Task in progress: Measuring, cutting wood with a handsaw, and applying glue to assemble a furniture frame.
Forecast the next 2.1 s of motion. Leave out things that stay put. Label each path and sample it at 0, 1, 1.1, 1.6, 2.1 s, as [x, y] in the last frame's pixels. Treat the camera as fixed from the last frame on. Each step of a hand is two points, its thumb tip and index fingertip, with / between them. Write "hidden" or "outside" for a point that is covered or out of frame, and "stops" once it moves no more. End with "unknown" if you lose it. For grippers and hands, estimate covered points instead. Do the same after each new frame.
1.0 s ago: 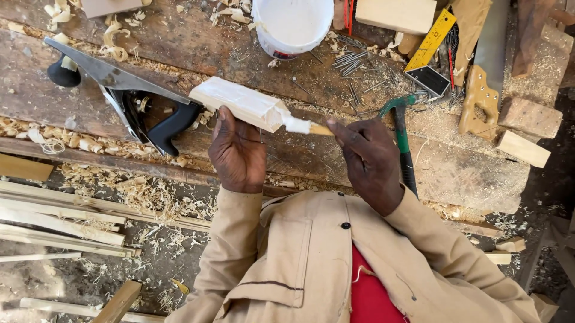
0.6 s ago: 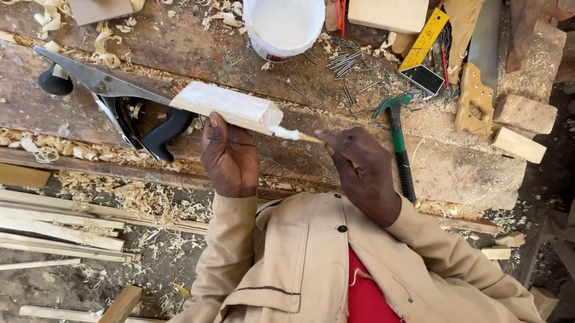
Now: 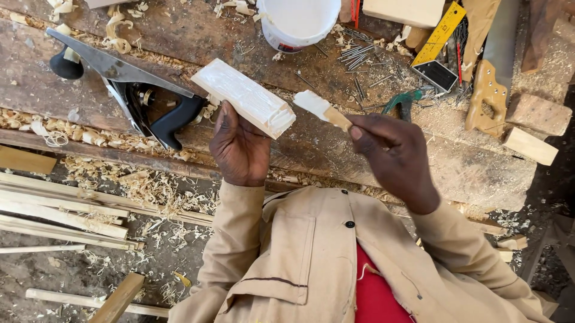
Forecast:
glue-coated wooden block: [243, 98] [254, 103] [254, 101] [254, 103] [260, 105]
thin wooden glue spreader stick: [331, 114] [322, 128] [320, 123] [313, 143] [320, 131]
left hand: [221, 110]/[232, 91] [229, 109]/[241, 93] [230, 109]/[243, 92] [230, 109]/[243, 92] [236, 112]/[250, 98]
right hand: [350, 135]/[342, 127] [351, 136]/[338, 123] [350, 138]/[337, 124] [342, 145]/[331, 132] [344, 148]/[333, 134]

